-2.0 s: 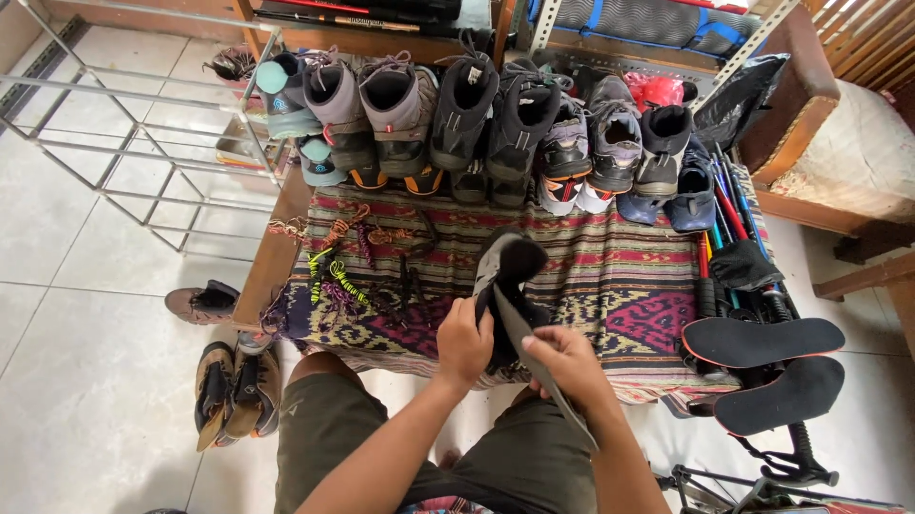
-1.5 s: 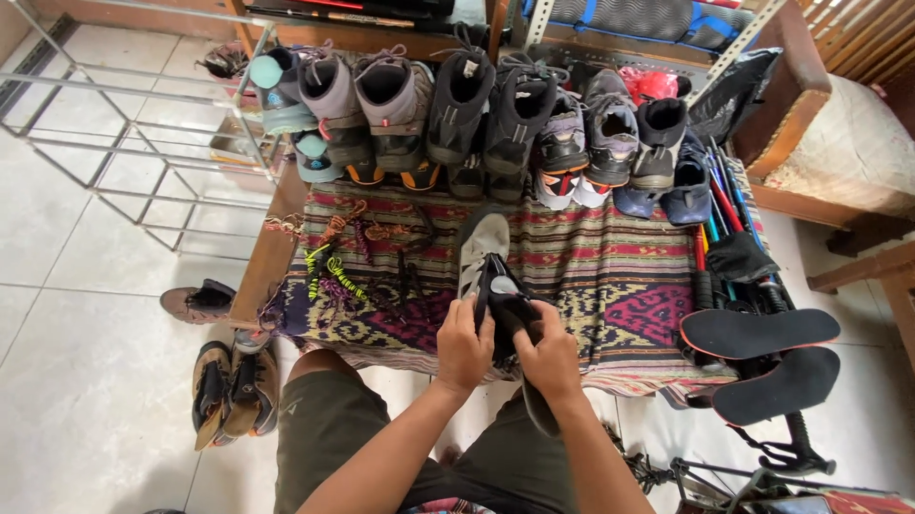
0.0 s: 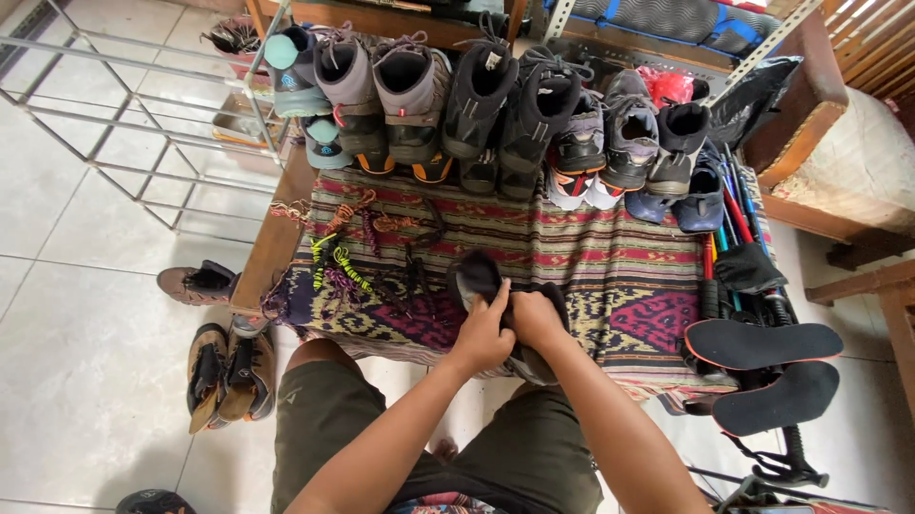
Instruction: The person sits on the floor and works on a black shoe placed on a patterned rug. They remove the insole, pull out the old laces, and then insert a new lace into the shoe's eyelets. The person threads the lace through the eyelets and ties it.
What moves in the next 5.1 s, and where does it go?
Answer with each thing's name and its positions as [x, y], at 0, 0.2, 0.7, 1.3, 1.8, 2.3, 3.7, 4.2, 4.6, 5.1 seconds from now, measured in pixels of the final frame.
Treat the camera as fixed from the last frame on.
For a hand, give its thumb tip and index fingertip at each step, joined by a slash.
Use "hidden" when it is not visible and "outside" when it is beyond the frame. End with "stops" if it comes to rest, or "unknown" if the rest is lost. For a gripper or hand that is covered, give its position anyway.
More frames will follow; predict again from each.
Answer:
grey and black hiking boot: [512, 314] [510, 316] [509, 304] [506, 307] [513, 301] [529, 281] [531, 283] [531, 285] [524, 290] [522, 290]
left hand: [502, 334]/[507, 281] [513, 340]/[506, 288] [508, 313]/[497, 337] [497, 316]/[487, 339] [511, 318]/[494, 331] [501, 274]/[490, 272] [502, 278]/[491, 277] [504, 278]/[493, 279] [489, 305]/[484, 289] [487, 305]/[482, 286]
right hand: [509, 313]/[516, 314] [504, 318]/[515, 319] [512, 305]/[516, 302] [513, 314]/[513, 289] [524, 297]/[520, 290] [508, 305]/[505, 296] [504, 315]/[500, 309] [505, 315]/[502, 312] [516, 304]/[512, 301] [506, 299]/[508, 301]

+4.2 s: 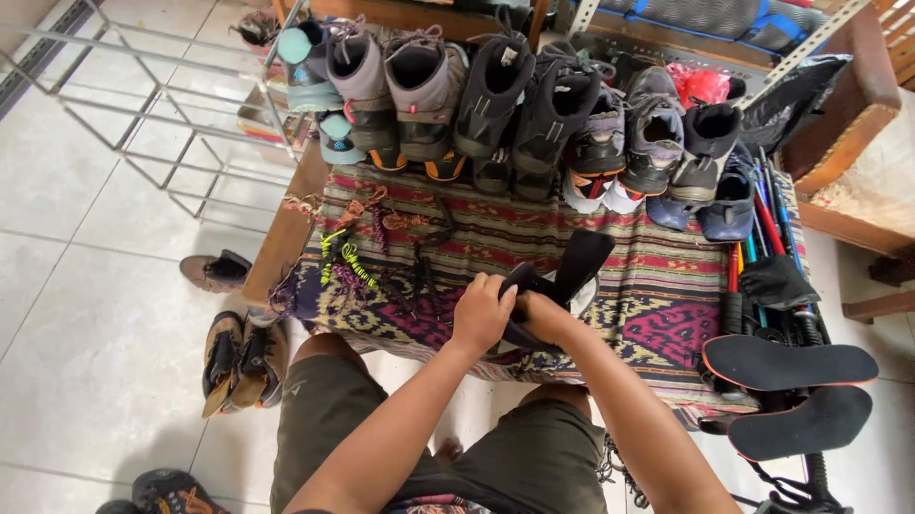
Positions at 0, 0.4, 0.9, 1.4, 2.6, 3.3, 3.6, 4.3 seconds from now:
grey and black hiking boot: [542, 296] [535, 300] [533, 300] [535, 301] [538, 306] [540, 307] [520, 303] [516, 297]
left hand: [513, 289]/[502, 289] [497, 315]/[493, 298] [495, 316]/[491, 295] [492, 307]/[487, 287] [494, 300]/[488, 299] [499, 300]/[493, 296] [508, 324]/[494, 312] [498, 325]/[482, 311]
right hand: [514, 325]/[512, 321] [527, 313]/[522, 309] [516, 309]/[518, 311] [512, 323]/[513, 314] [503, 322]/[498, 327] [499, 333]/[500, 326] [563, 298]/[560, 290] [514, 297]/[512, 300]

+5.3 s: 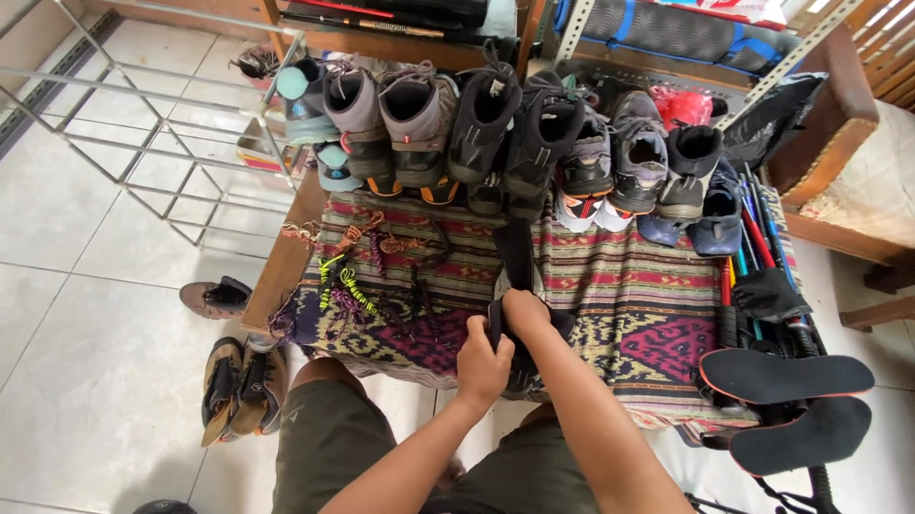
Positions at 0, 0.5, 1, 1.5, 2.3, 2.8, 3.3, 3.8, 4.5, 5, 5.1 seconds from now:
black shoelace: [442, 246] [442, 246] [442, 246] [442, 246] [442, 246] [441, 239] [461, 259] [475, 335] [466, 341] [458, 345] [454, 344]
left hand: [503, 338]/[489, 326] [502, 340]/[493, 325] [500, 340]/[489, 322] [503, 339]/[494, 322] [483, 329]/[479, 311] [457, 268]/[445, 257] [460, 264]/[459, 264] [496, 372]/[491, 378] [475, 351]/[479, 356] [473, 356]/[479, 356] [465, 353]/[473, 355]
right hand: [513, 314]/[514, 317] [508, 317]/[509, 313] [519, 332]/[514, 317] [519, 326]/[517, 326] [536, 323]/[520, 310] [521, 374]/[532, 339] [542, 377]/[547, 361] [485, 358]/[488, 343] [477, 381]/[487, 379] [487, 375]/[484, 354] [485, 379]/[477, 364]

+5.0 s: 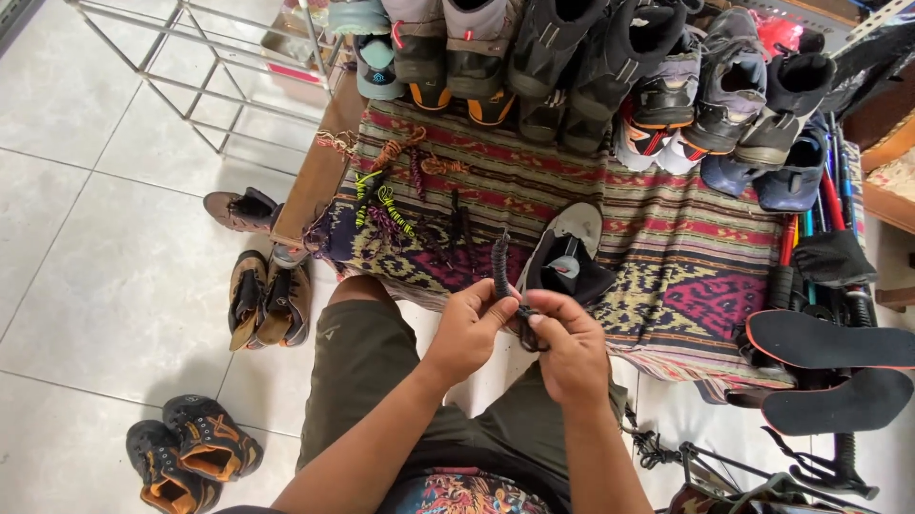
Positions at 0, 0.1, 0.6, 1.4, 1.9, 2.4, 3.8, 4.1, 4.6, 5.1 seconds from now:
black shoelace: [506, 286] [502, 284] [501, 291] [483, 282] [501, 284] [491, 288] [510, 289] [526, 290] [503, 322] [493, 312]
left hand: [517, 299]/[523, 300] [509, 295]/[516, 298] [514, 302]/[518, 301] [489, 282]/[490, 277] [470, 277]/[474, 268] [497, 294]/[501, 284] [454, 269]/[451, 259] [455, 278]/[454, 262] [515, 330]/[518, 317] [447, 277]/[452, 271]
right hand: [529, 320]/[529, 298] [526, 324]/[519, 308] [526, 331]/[528, 327] [600, 311]/[601, 306] [673, 321]/[673, 323] [604, 321]/[610, 298] [643, 318]/[640, 309] [677, 325]/[675, 314] [521, 329]/[514, 315] [578, 348]/[563, 327]

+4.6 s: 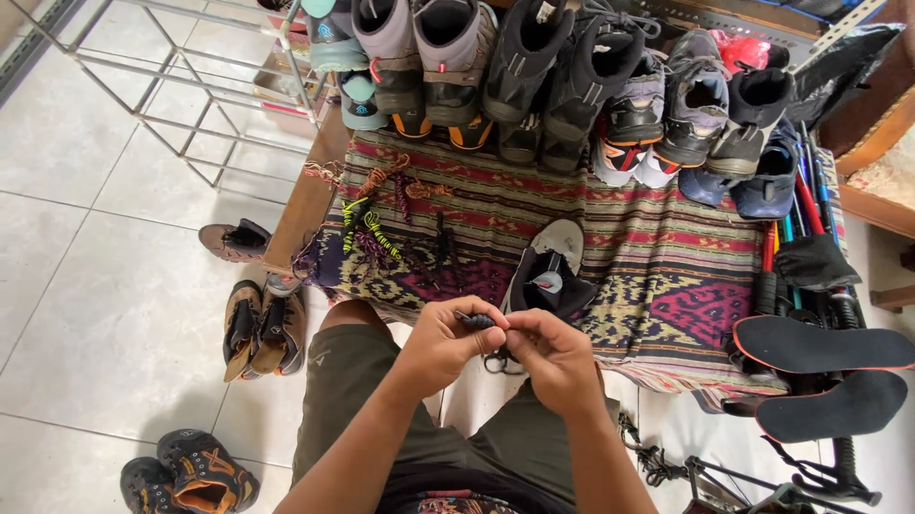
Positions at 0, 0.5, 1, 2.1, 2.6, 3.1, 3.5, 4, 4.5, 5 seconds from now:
black shoelace: [488, 331] [479, 323] [498, 311] [520, 328] [526, 348] [585, 386] [530, 345] [542, 341] [559, 345] [538, 366]
left hand: [502, 340]/[505, 328] [436, 292]/[441, 286] [489, 310]/[495, 302] [413, 298]/[431, 300] [467, 324]/[478, 292] [474, 347]/[484, 343] [541, 340]/[532, 352] [519, 336]/[522, 333] [520, 333]/[525, 331] [529, 279]/[526, 264]
right hand: [509, 339]/[502, 326] [567, 357]/[551, 337] [631, 347]/[630, 317] [654, 341]/[641, 351] [586, 382]/[573, 369] [793, 348]/[786, 347] [528, 343]/[524, 320] [585, 347]/[591, 303] [626, 354]/[629, 342] [616, 351]/[609, 344]

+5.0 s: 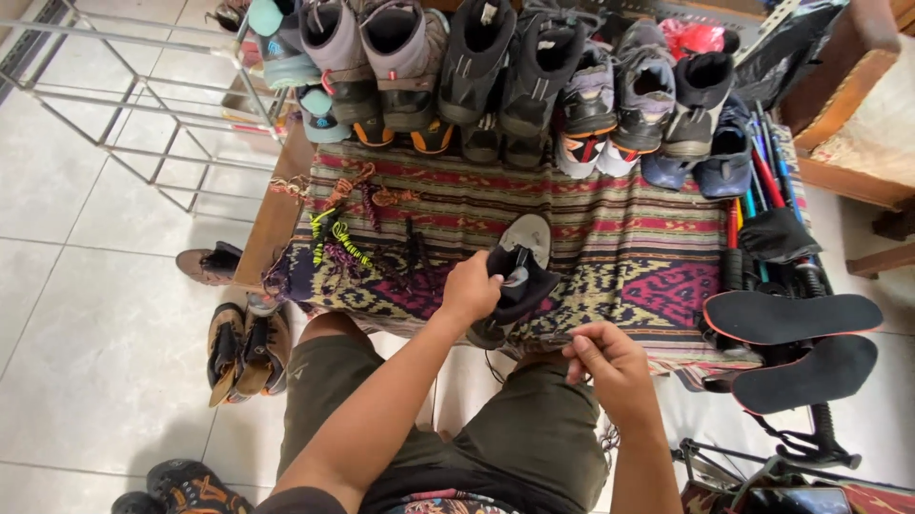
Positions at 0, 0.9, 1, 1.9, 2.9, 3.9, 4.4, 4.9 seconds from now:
grey and black hiking boot: [515, 278] [482, 291] [478, 290] [473, 290] [470, 291] [472, 296] [475, 300] [463, 239]
black shoelace: [508, 366] [507, 353] [505, 352] [502, 355] [498, 357] [449, 260] [493, 364] [602, 307]
left hand: [494, 281]/[491, 266] [496, 305]/[502, 281] [490, 305]/[497, 301] [497, 312]/[493, 319] [498, 308]/[498, 307] [326, 156]/[313, 161] [440, 305]/[462, 283] [467, 259]/[457, 256]
right hand: [580, 342]/[573, 337] [528, 313]/[522, 308] [526, 315]/[519, 310] [518, 320]/[518, 308] [519, 316]/[510, 298] [512, 311]/[518, 301] [508, 311]/[519, 306] [672, 346]/[672, 344]

